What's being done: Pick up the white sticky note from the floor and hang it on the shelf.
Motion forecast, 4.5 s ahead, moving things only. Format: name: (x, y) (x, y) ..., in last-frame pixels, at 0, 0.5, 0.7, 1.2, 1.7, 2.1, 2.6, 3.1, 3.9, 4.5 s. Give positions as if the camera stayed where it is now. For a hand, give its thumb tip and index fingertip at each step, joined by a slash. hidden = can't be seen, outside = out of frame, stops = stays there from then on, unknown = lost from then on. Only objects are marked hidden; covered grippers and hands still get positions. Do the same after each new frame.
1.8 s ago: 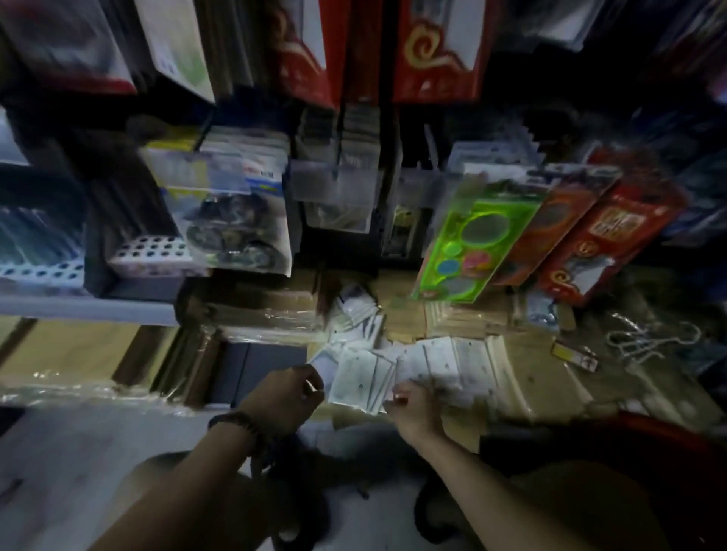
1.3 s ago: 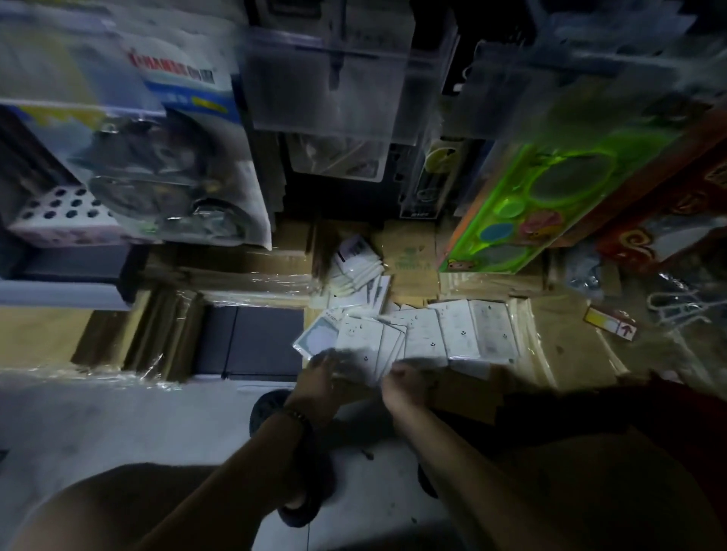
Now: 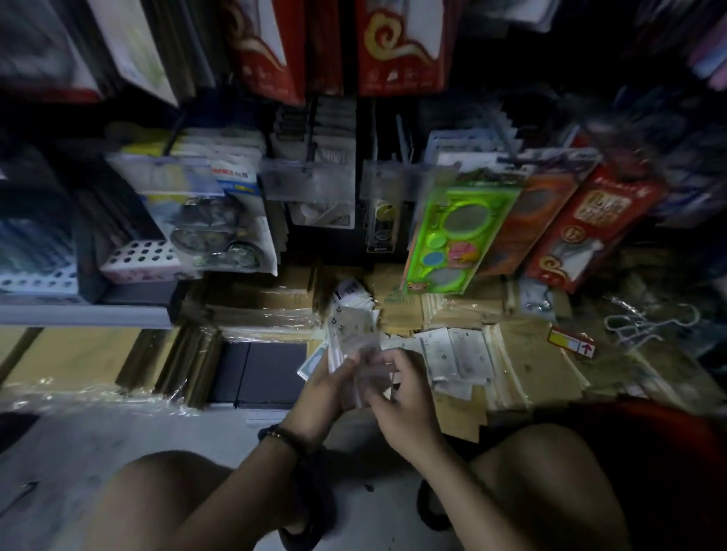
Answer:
white sticky note pack with blue print: (363, 366) (435, 293) (518, 213) hidden hidden hidden hidden hidden hidden hidden
white sticky note pack with pear print: (352, 358) (355, 304) (376, 224) hidden hidden hidden hidden hidden hidden hidden
white sticky note pack with small lettering: (340, 350) (328, 316) (333, 232) hidden hidden hidden hidden hidden hidden hidden
left hand: (357, 351)/(368, 350) (390, 364)/(387, 301) (415, 287)/(412, 222) unknown
right hand: (362, 381)/(371, 369) (445, 337)/(453, 305) (513, 272)/(557, 186) unknown

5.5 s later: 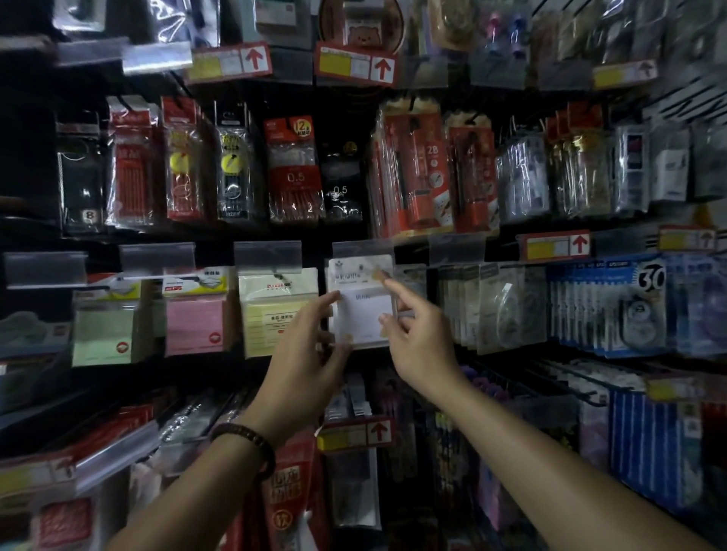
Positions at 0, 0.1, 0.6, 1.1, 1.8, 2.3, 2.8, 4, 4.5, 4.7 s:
white sticky note pack with small lettering: (361, 301) (360, 303) (355, 305) (351, 313) hidden hidden hidden hidden hidden hidden
left hand: (349, 339)/(338, 287) (353, 342)/(337, 283) (354, 361)/(351, 331) (317, 487)/(323, 491) outside outside outside outside outside outside
right hand: (388, 317)/(386, 270) (385, 318)/(381, 272) (373, 309)/(373, 267) (409, 381)/(398, 370) outside outside outside outside outside outside

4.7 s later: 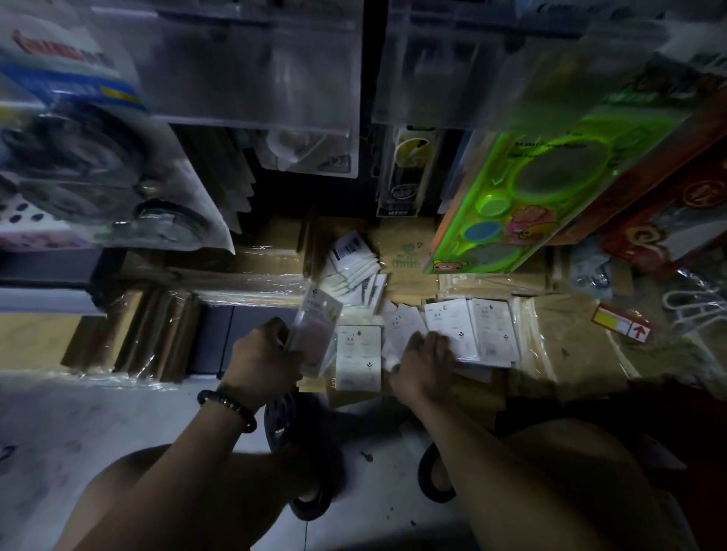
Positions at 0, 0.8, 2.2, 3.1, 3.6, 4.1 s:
white sticky note pack with pink center: (314, 332) (329, 317) hidden hidden hidden hidden
white sticky note pack with pear print: (403, 332) (393, 348) hidden hidden hidden hidden
left hand: (297, 353)/(293, 345) (350, 369)/(336, 339) unknown
right hand: (393, 365)/(423, 336) (427, 395)/(418, 391) unknown

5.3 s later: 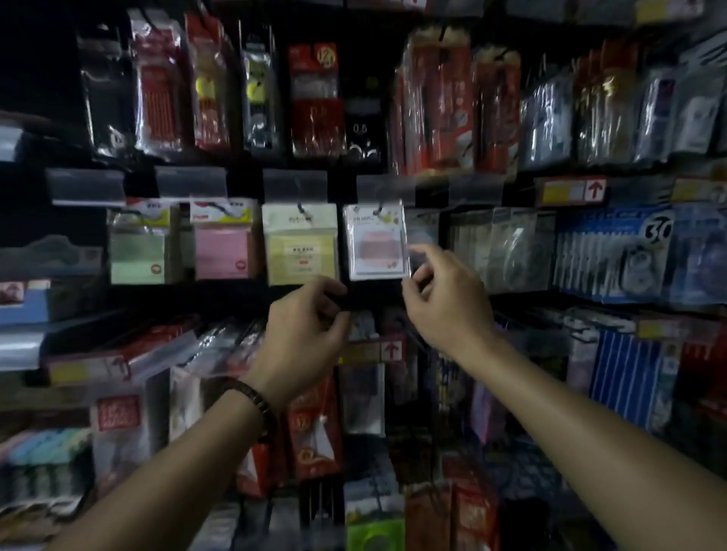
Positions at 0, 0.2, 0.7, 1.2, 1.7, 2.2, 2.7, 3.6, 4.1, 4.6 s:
white sticky note pack with blue print: hidden hidden hidden hidden hidden hidden hidden outside outside (375, 476)
white sticky note pack with blue print: hidden hidden hidden hidden hidden hidden hidden outside outside (319, 483)
white sticky note pack with pink center: hidden hidden outside outside outside outside outside outside outside (282, 488)
left hand: (345, 312)/(346, 292) (334, 418)/(336, 412) outside outside outside outside outside outside outside (319, 507)/(324, 476)
right hand: (406, 276)/(408, 247) (419, 378)/(415, 368) outside outside outside outside outside outside outside (389, 509)/(395, 445)

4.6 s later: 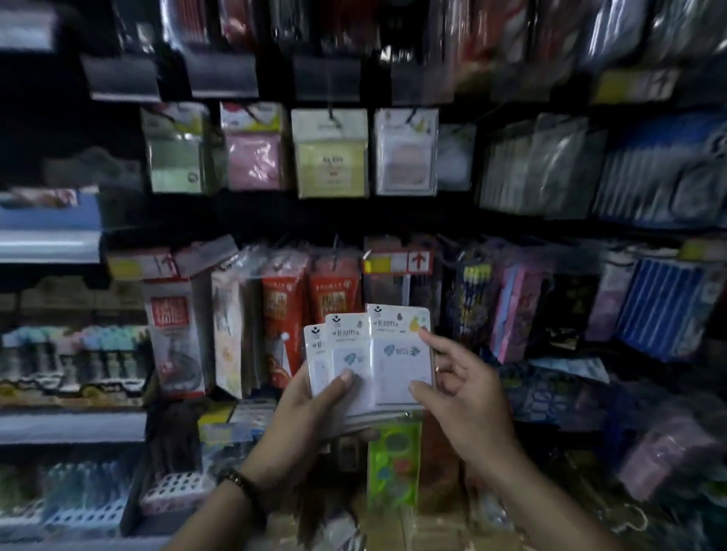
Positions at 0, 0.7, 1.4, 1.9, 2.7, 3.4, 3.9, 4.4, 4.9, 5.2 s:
white sticky note pack with blue print: (401, 356) (416, 166) (416, 152) (406, 148) (413, 106) hidden hidden hidden hidden hidden
white sticky note pack with blue print: (349, 364) (347, 190) (363, 168) (368, 168) (411, 159) (406, 152) (409, 143) hidden hidden hidden
white sticky note pack with pink center: (317, 364) (295, 172) (313, 151) (322, 150) (353, 156) (343, 157) (369, 159) (407, 136) (416, 127) (411, 143)
left hand: (350, 378)/(353, 358) (327, 194)/(315, 161) (345, 172)/(333, 142) (354, 170)/(342, 145) (352, 160)/(350, 140) (335, 174)/(340, 156) (354, 174)/(353, 164) (387, 172)/(375, 137) (407, 187)/(399, 119) (403, 194)/(394, 134)
right hand: (412, 387)/(420, 333) (436, 189)/(438, 142) (439, 171)/(440, 130) (421, 166)/(422, 114) (424, 186)/(441, 118) (431, 169)/(439, 123) (432, 154)/(440, 119) (424, 172)/(431, 116) (436, 160)/(440, 107) (435, 173)/(438, 127)

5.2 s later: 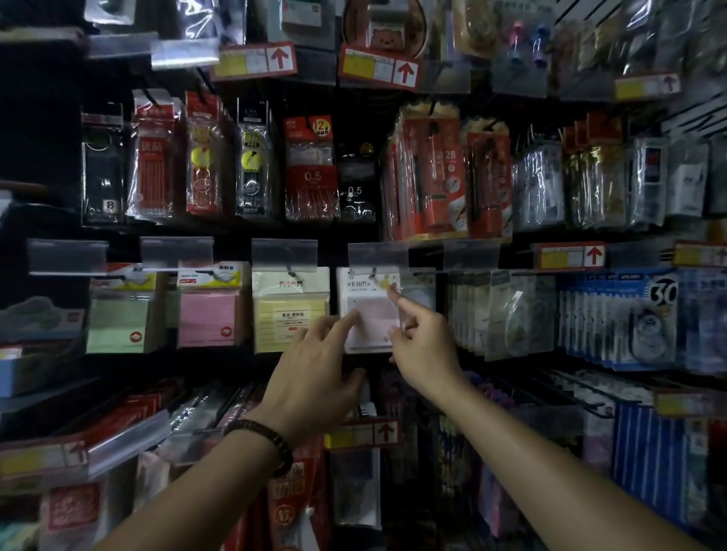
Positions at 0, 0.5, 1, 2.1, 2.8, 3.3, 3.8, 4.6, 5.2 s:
sticky note pack with green border: hidden hidden hidden outside outside outside outside (295, 510) (294, 352)
white sticky note pack with blue print: hidden hidden hidden outside outside outside outside (365, 530) (373, 316)
left hand: (365, 360)/(353, 299) (333, 406)/(333, 362) outside outside outside outside outside (314, 548)/(306, 500) (285, 364)/(288, 346)
right hand: (398, 329)/(397, 286) (379, 323)/(384, 270) (388, 480)/(386, 465) outside outside outside outside outside/(394, 483) (396, 339)/(393, 296)

